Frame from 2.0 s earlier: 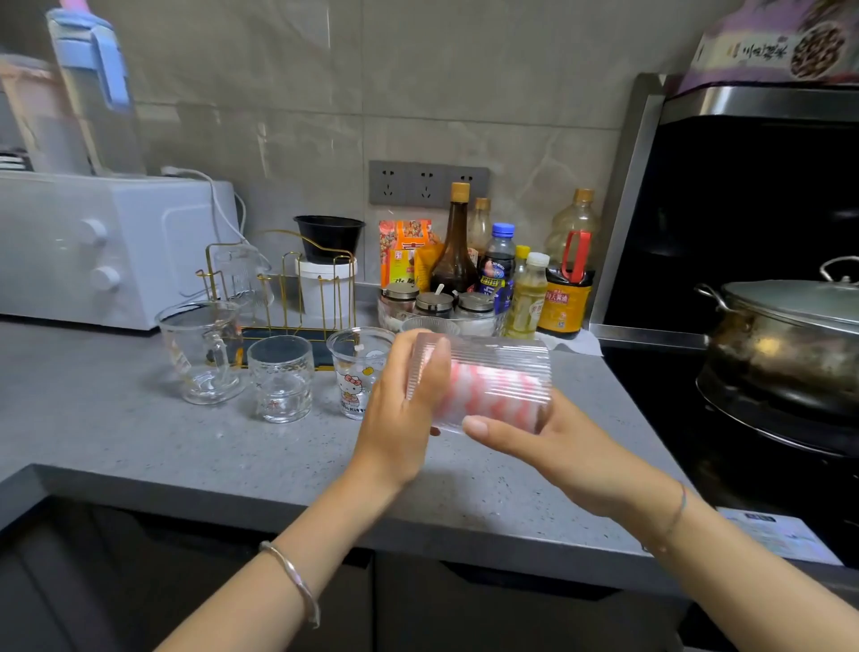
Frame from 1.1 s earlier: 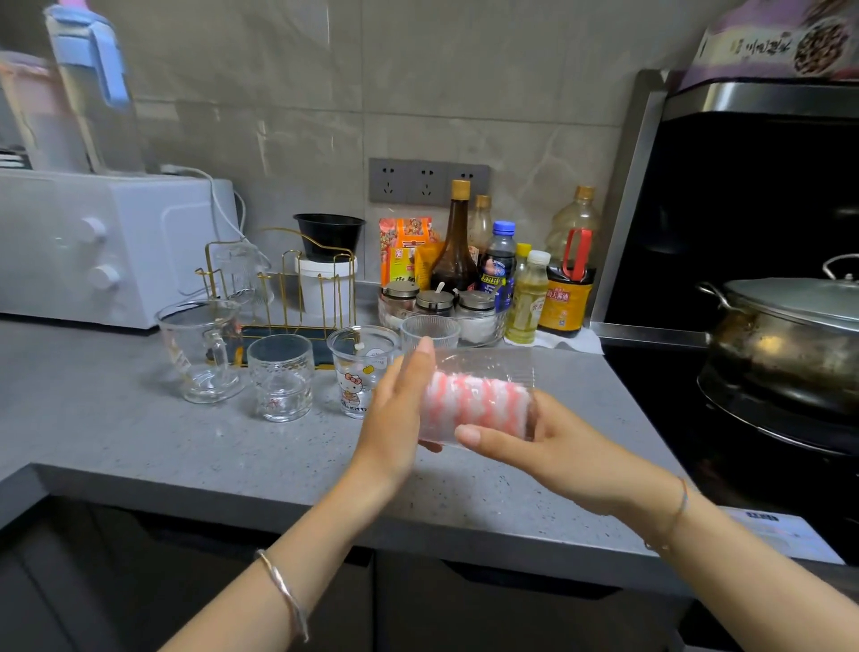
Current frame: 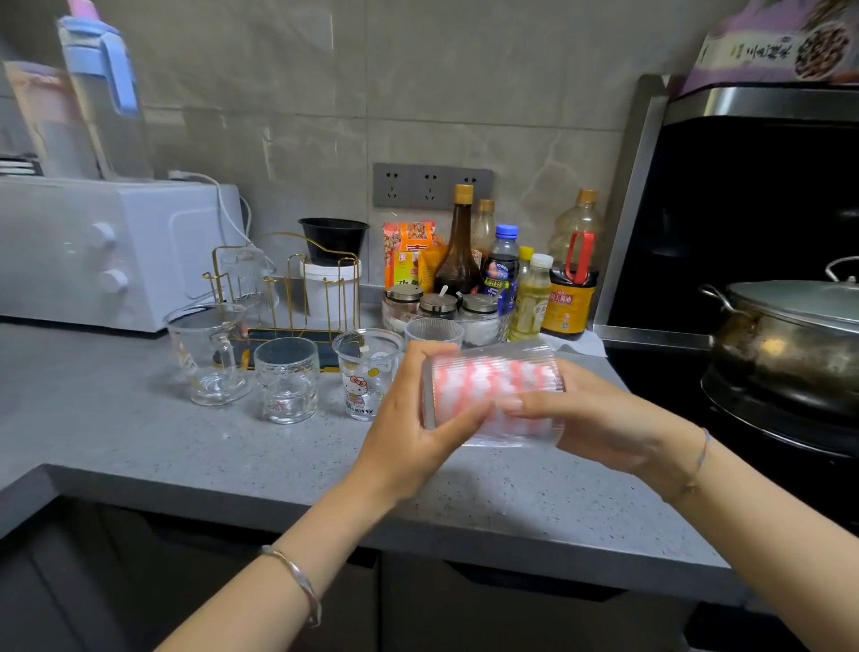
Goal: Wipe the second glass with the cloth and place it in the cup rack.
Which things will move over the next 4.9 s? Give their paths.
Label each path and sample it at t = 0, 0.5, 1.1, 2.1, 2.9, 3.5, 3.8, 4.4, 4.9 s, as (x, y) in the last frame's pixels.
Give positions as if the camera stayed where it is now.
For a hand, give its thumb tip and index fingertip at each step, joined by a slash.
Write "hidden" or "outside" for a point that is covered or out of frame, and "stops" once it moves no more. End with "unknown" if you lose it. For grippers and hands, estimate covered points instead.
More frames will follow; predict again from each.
clear ribbed glass: (494, 394) (488, 450) (469, 429) (443, 369) (440, 380) (444, 389) (461, 404) (470, 397) (470, 376)
pink and white striped cloth: (497, 391) (494, 437) (517, 381) (476, 395) (480, 388) (525, 386) (515, 341) (516, 352) (520, 345)
left hand: (495, 401)/(464, 352) (491, 393)/(526, 436) (477, 379)/(490, 397) (428, 337)/(503, 377) (416, 329)/(480, 371) (444, 348)/(465, 365) (458, 388)/(461, 374) (494, 409)/(487, 379) (470, 401)/(496, 376)
right hand: (494, 420)/(456, 382) (510, 466)/(459, 436) (510, 338)/(493, 361) (453, 443)/(434, 390) (468, 420)/(459, 366) (549, 331)/(524, 382) (511, 307)/(472, 341) (482, 324)/(503, 370) (516, 283)/(520, 350)

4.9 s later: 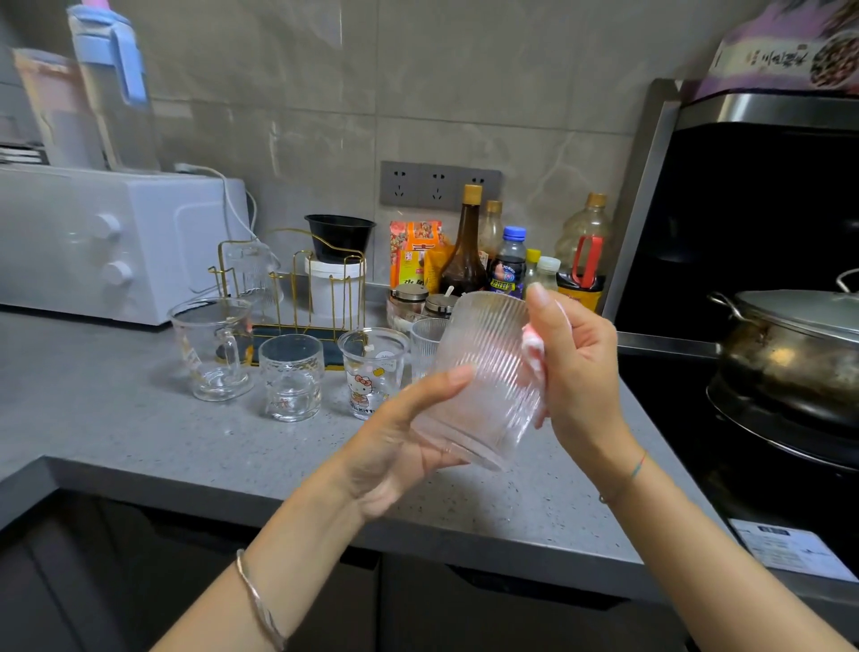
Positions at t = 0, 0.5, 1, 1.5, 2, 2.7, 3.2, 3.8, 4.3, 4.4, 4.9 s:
clear ribbed glass: (483, 380) (486, 356) (490, 361) (485, 357) (489, 341) (486, 349) (483, 348) (489, 346) (496, 350) (495, 355) (487, 386)
pink and white striped cloth: (534, 350) (538, 325) (543, 329) (543, 336) (542, 313) (531, 308) (540, 331) (537, 308) (543, 312) (539, 319) (553, 366)
left hand: (486, 406)/(508, 380) (534, 400)/(482, 305) (516, 375)/(497, 325) (496, 358)/(514, 346) (536, 372)/(501, 316) (528, 359)/(481, 296) (478, 336)/(521, 335) (516, 363)/(502, 315) (546, 366)/(516, 311) (541, 361)/(507, 305) (477, 365)/(519, 365)
right hand: (533, 286)/(534, 355) (517, 278)/(531, 334) (529, 273)/(541, 336) (537, 257)/(517, 314) (528, 257)/(535, 318) (509, 264)/(523, 317) (533, 261)/(498, 311) (521, 250)/(536, 321) (523, 264)/(547, 328) (518, 269)/(540, 330) (537, 281)/(503, 314)

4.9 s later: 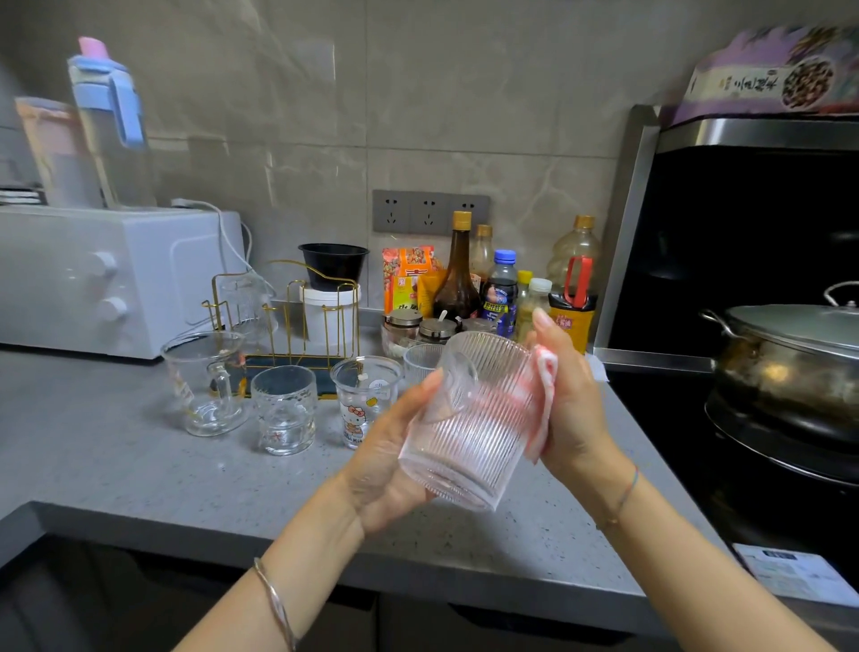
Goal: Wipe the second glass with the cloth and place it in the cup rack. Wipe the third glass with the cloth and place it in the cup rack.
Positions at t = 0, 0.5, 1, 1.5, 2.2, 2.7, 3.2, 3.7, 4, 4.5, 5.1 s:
clear ribbed glass: (472, 421) (464, 429) (473, 431) (424, 360) (314, 232) (282, 213) (288, 281) (289, 302) (292, 308) stops
pink and white striped cloth: (540, 397) (536, 485) (528, 495) stops
left hand: (460, 402)/(506, 396) (483, 428)/(451, 374) (485, 421)/(455, 395) (452, 355)/(385, 333) (238, 263)/(229, 252) (242, 280)/(230, 265) (249, 283)/(234, 263) (248, 283)/(232, 263) (252, 287)/(232, 265) (259, 288)/(238, 263) (324, 395)/(295, 332)
right hand: (521, 311)/(489, 344) (523, 420)/(522, 447) (520, 452)/(526, 452) (459, 375)/(435, 366) (327, 232)/(354, 244) (283, 206)/(316, 181) (287, 268)/(297, 254) (286, 293)/(291, 282) (283, 299)/(291, 284) (299, 256)/(306, 240) (338, 350)/(330, 321)

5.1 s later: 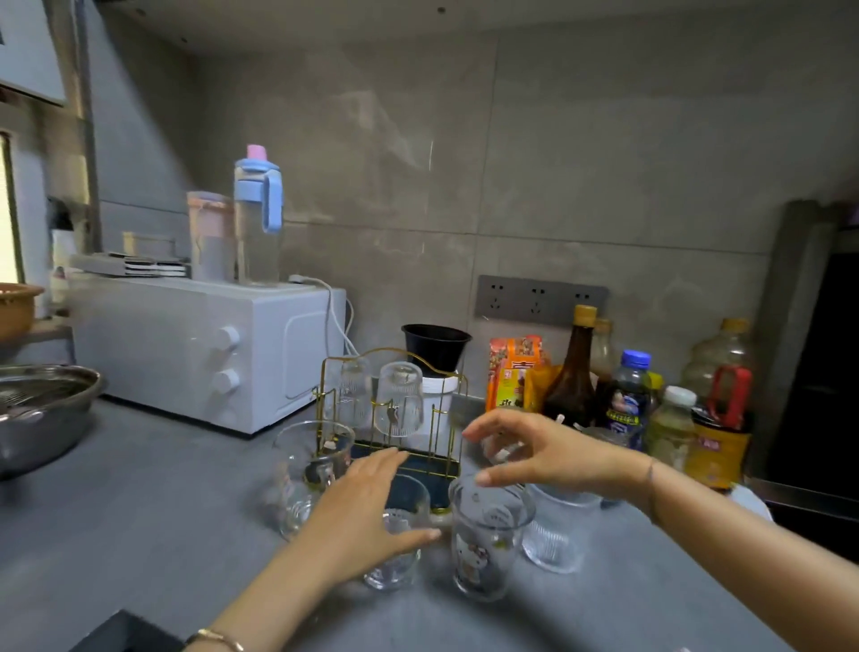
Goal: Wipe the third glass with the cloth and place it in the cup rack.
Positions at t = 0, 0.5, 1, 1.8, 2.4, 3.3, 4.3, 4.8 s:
pink and white striped cloth: outside outside outside outside outside outside outside (783, 616)
clear ribbed glass: (560, 524) (560, 524) (557, 514) (612, 603) (611, 644) outside (648, 587) (687, 650)
left hand: (447, 529)/(411, 437) (452, 526)/(410, 451) (539, 526)/(499, 466) outside/(586, 563) outside/(620, 619) outside/(639, 631) (661, 593)/(660, 580) (695, 618)/(710, 575)
right hand: (472, 478)/(459, 435) (511, 514)/(512, 474) (547, 505)/(584, 456) (743, 591)/(691, 601) outside outside outside outside/(731, 555)

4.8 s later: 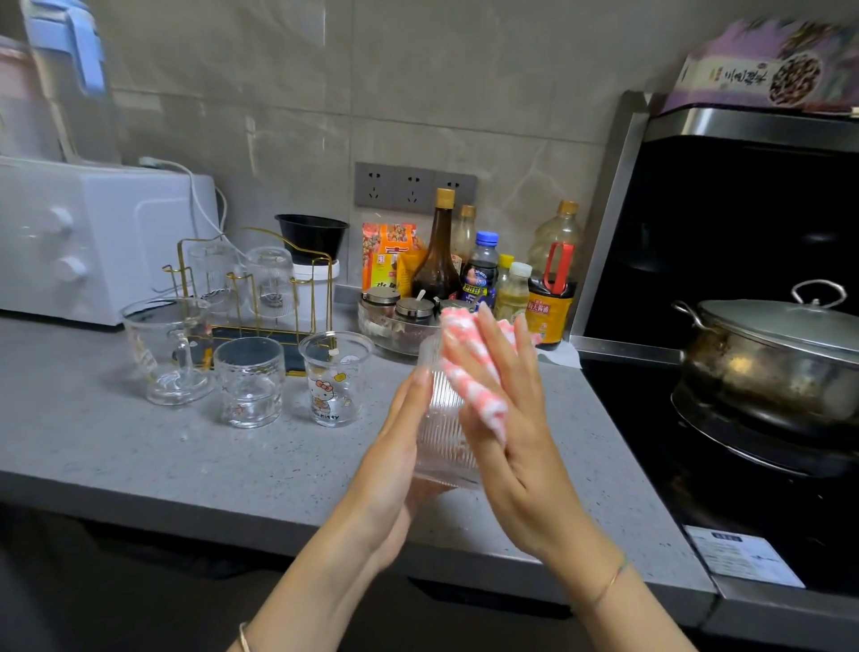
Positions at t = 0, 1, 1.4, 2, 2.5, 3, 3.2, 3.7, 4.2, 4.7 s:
pink and white striped cloth: (479, 363) (455, 410) (434, 425) (414, 441) (453, 347) (404, 449) (422, 401) (422, 411) (464, 352) (421, 453)
clear ribbed glass: (450, 414) (445, 395) (440, 366) (421, 367) (431, 417) (407, 367) (415, 382) (423, 375) (444, 422) (427, 382)
left hand: (427, 373)/(458, 358) (414, 363)/(482, 384) (398, 347)/(475, 382) (382, 337)/(468, 391) (395, 355)/(454, 359) (363, 326)/(451, 381) (380, 335)/(459, 363) (385, 334)/(467, 372) (423, 364)/(479, 388) (390, 348)/(469, 412)
right hand: (464, 388)/(450, 328) (455, 433)/(430, 362) (432, 443)/(390, 389) (410, 468)/(371, 409) (461, 359)/(439, 311) (394, 471)/(354, 424) (422, 420)/(397, 345) (418, 439)/(388, 371) (468, 364)/(467, 297) (418, 481)/(380, 438)

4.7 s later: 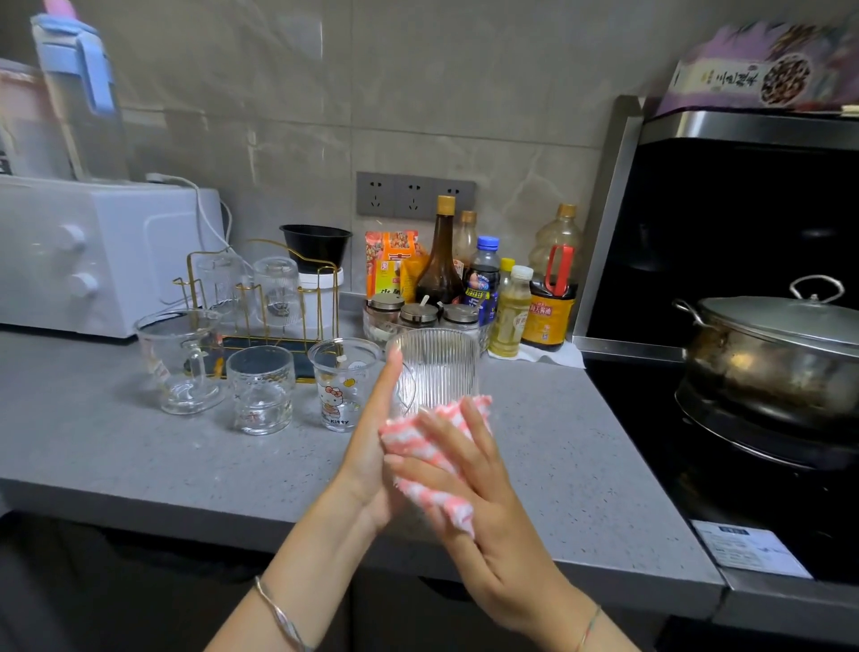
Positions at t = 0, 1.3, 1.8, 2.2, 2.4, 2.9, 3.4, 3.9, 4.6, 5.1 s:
pink and white striped cloth: (434, 453) (462, 380) (438, 433) (440, 419) (461, 378) (420, 454) (461, 387) (421, 451) (420, 440) (455, 364)
clear ribbed glass: (436, 384) (443, 437) (436, 390) (436, 404) (447, 433) (430, 388) (438, 434) (423, 381) (425, 379) (440, 426)
left hand: (400, 352)/(477, 412) (421, 374)/(481, 396) (392, 354)/(480, 396) (404, 362)/(472, 395) (420, 381)/(483, 408) (393, 352)/(479, 417) (415, 372)/(480, 391) (377, 351)/(466, 401) (379, 346)/(474, 398) (411, 365)/(486, 396)
right hand: (431, 479)/(393, 439) (470, 399)/(452, 335) (434, 465)/(398, 412) (441, 445)/(414, 382) (469, 391)/(472, 324) (418, 480)/(376, 438) (464, 410)/(449, 346) (416, 479)/(378, 435) (413, 466)/(379, 413) (458, 382)/(439, 320)

